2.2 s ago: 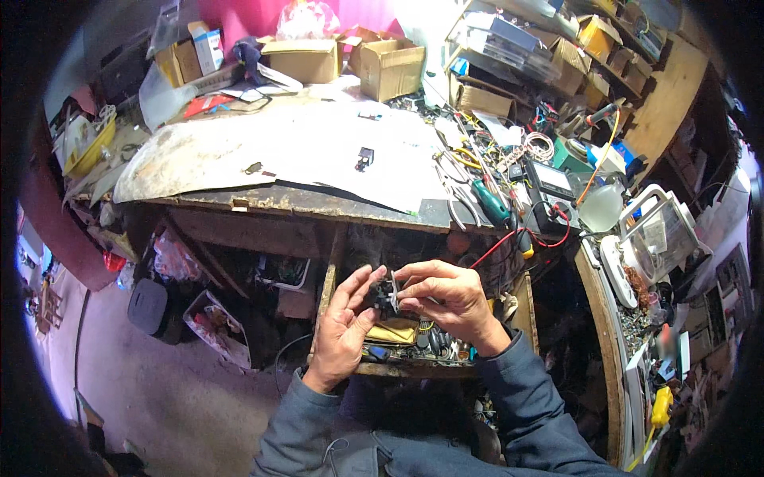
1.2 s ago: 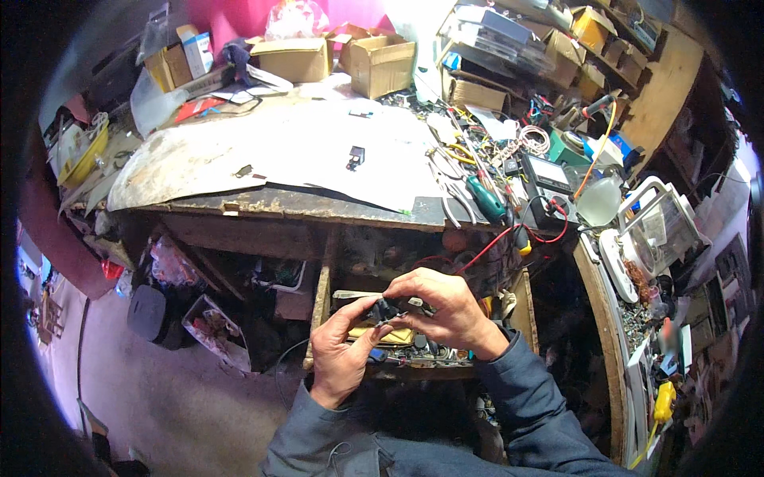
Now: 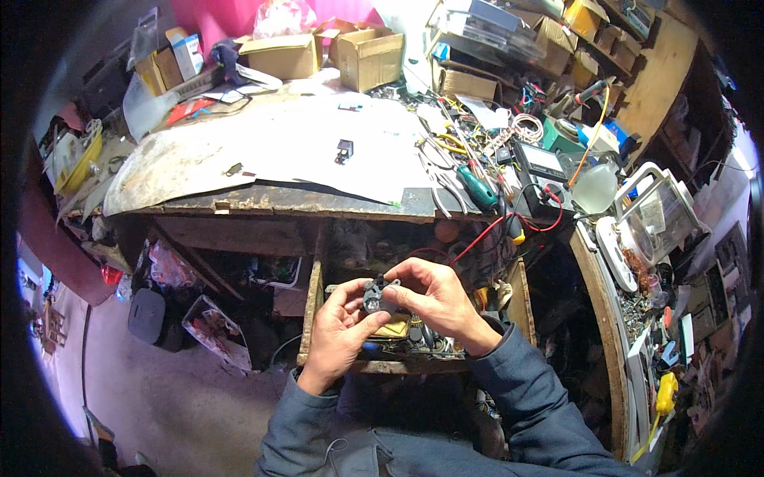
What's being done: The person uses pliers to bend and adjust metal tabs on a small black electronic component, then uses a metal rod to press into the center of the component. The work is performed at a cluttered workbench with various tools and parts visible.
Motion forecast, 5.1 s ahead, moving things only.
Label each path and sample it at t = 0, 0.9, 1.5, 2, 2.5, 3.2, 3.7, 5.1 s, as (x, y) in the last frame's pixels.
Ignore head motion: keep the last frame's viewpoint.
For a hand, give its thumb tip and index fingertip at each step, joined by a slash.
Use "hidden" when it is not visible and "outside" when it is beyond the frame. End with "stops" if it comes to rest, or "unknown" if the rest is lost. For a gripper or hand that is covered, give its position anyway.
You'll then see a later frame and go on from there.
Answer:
small round black electrical component with metal tabs: (380, 297) (383, 291) (369, 308) (372, 315) (376, 323) (372, 300) (372, 298) (344, 279)
left hand: (383, 315)/(371, 283) (381, 316)/(357, 265) (381, 323)/(360, 297) (383, 329)/(363, 298) (377, 335)/(369, 308) (369, 316)/(361, 285) (370, 311)/(367, 283) (335, 284)/(337, 269)
right hand: (387, 293)/(386, 281) (391, 281)/(387, 278) (384, 306)/(375, 288) (379, 333)/(379, 294) (380, 339)/(383, 307) (389, 306)/(385, 288) (388, 307)/(391, 298) (435, 198)/(454, 192)

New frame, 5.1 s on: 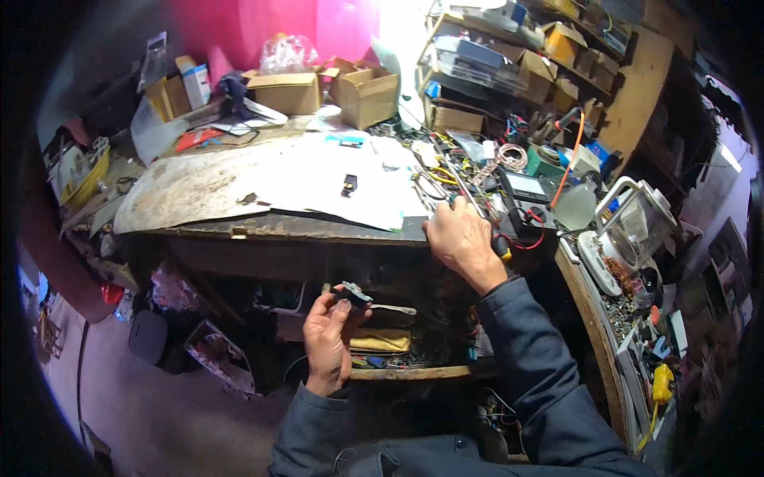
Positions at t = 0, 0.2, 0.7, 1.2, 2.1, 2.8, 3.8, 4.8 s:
silver long-nose pliers: (434, 203) (426, 201) (422, 245) (376, 327) (387, 329) (388, 331) (402, 317) (405, 319)
left hand: (344, 301)/(346, 289) (343, 299)/(350, 292) (336, 302)/(349, 288) (342, 305)/(338, 285) (359, 313)/(348, 289) (357, 314)/(346, 291) (354, 311)/(341, 287) (365, 317)/(342, 285)
right hand: (430, 225)/(447, 220) (432, 220)/(445, 218) (458, 256)/(446, 256) (402, 361)/(415, 353) (405, 350)/(405, 348) (408, 350)/(411, 344) (419, 352)/(426, 338) (429, 345)/(432, 332)

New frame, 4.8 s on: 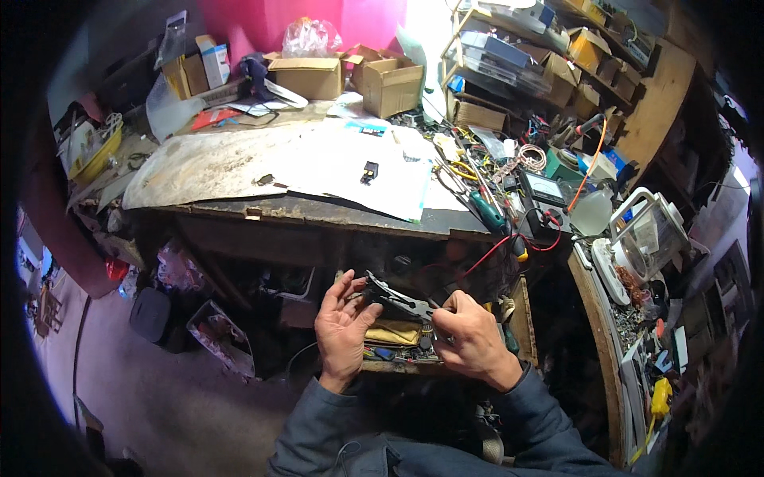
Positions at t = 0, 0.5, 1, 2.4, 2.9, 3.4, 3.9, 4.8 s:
small round black electrical component with metal tabs: (371, 290) (387, 309) (383, 313) (385, 318) (384, 317) (383, 316) (382, 316) (377, 294)
silver long-nose pliers: (424, 311) (440, 316) (437, 320) (443, 319) (439, 321) (440, 320) (438, 320) (456, 317)
left hand: (377, 308)/(355, 274) (394, 322)/(381, 292) (391, 325)/(376, 304) (395, 327)/(373, 310) (395, 327)/(373, 312) (392, 325)/(372, 311) (391, 325)/(374, 309) (380, 306)/(371, 283)
right hand: (439, 339)/(443, 327) (463, 344)/(465, 330) (458, 341)/(457, 331) (469, 334)/(471, 330) (464, 334)/(469, 333) (460, 339)/(463, 328) (455, 336)/(462, 329) (453, 334)/(468, 327)

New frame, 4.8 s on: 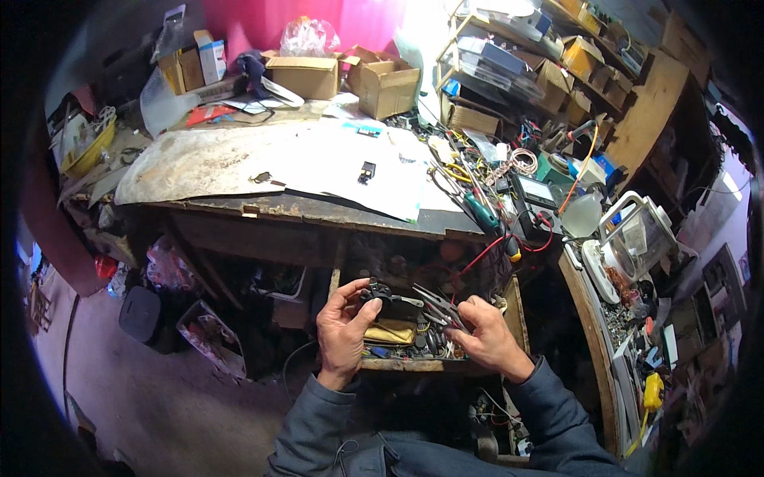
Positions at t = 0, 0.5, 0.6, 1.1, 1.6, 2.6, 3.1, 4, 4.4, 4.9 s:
small round black electrical component with metal tabs: (375, 292) (383, 302) (383, 302) (376, 308) (376, 312) (373, 309) (376, 313) (378, 305) (377, 301) (374, 309)
silver long-nose pliers: (451, 315) (438, 306) (439, 305) (429, 307) (425, 309) (416, 308) (419, 307) (429, 300) (431, 298) (415, 305)
left hand: (378, 304)/(369, 281) (389, 313)/(379, 289) (389, 314)/(379, 292) (388, 317)/(381, 296) (388, 320)/(382, 298) (382, 317)/(374, 296) (382, 321)/(379, 299) (389, 311)/(367, 275) (383, 309)/(369, 287) (384, 314)/(377, 288)
right hand: (449, 331)/(463, 325) (464, 314)/(467, 312) (464, 314)/(467, 312) (450, 315)/(458, 312) (449, 314)/(457, 314) (434, 316)/(445, 316) (443, 312)/(450, 309) (451, 305)/(453, 301) (453, 305)/(457, 304) (438, 311)/(446, 309)

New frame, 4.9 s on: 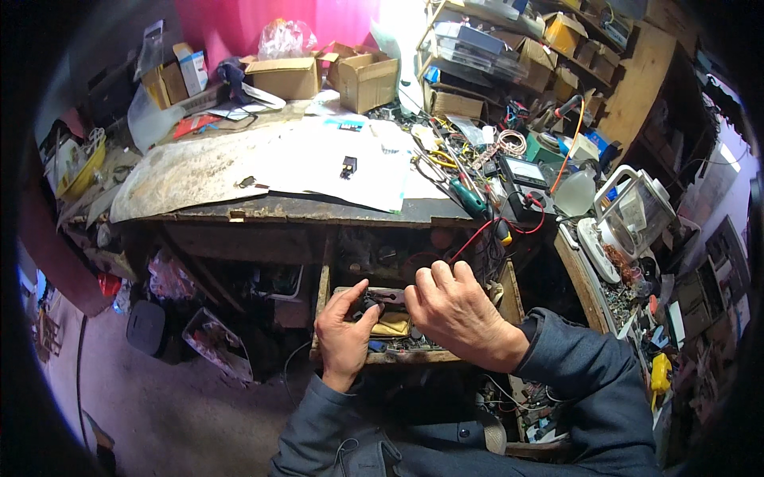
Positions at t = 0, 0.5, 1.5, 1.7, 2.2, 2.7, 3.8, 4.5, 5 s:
small round black electrical component with metal tabs: (365, 303) (364, 307) (360, 297) (357, 296) (360, 288) (354, 284) (360, 283) stops
silver long-nose pliers: (403, 297) (403, 301) (455, 195) (450, 174) (437, 179) stops
pair of multimeter test probes with red and black leads: (432, 305) (432, 305) (432, 305) (432, 305) (432, 305) (427, 297) (429, 252) stops
left hand: (376, 308)/(367, 282) (375, 312)/(363, 283) (372, 302)/(354, 274) (366, 298)/(352, 275) (361, 294)/(341, 275) (359, 295)/(343, 273) (367, 295)/(351, 279) stops
right hand: (428, 301)/(436, 299) (428, 306)/(436, 306) (464, 221)/(474, 210) (461, 183)/(471, 178) (446, 299)/(450, 291) (444, 317)/(442, 304) (413, 255)/(406, 248) (402, 262)/(394, 256) (407, 262)/(401, 256)

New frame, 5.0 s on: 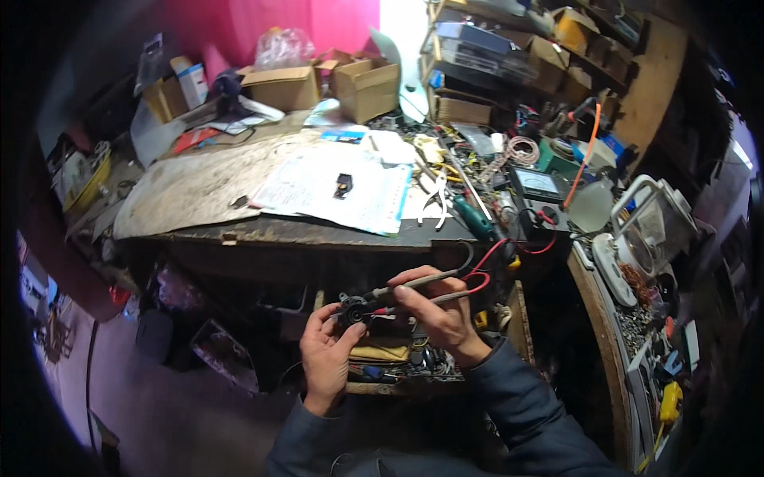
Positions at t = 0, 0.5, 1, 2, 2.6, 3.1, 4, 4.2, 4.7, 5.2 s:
small round black electrical component with metal tabs: (355, 310) (362, 313) (363, 316) (353, 318) (352, 311) (359, 308) (366, 303) (364, 307) (362, 308) (331, 310)
pair of multimeter test probes with red and black leads: (419, 293) (415, 298) (415, 302) (412, 309) (445, 325) hidden hidden hidden hidden (444, 327)
left hand: (359, 326)/(341, 305) (362, 326)/(349, 310) (362, 327)/(356, 309) (352, 326)/(345, 308) (348, 323)/(342, 306) (352, 321)/(351, 301) (355, 322)/(353, 308) (351, 324)/(352, 315) (353, 327)/(351, 311) (328, 325)/(319, 312)
right hand: (399, 292)/(392, 285) (402, 292)/(395, 284) (396, 301)/(390, 293) (386, 308)/(381, 300) (450, 340)/(460, 321) (374, 324)/(377, 306) (383, 302)/(378, 307) (380, 299)/(381, 313) (376, 308)/(376, 316) (459, 315)/(461, 322)

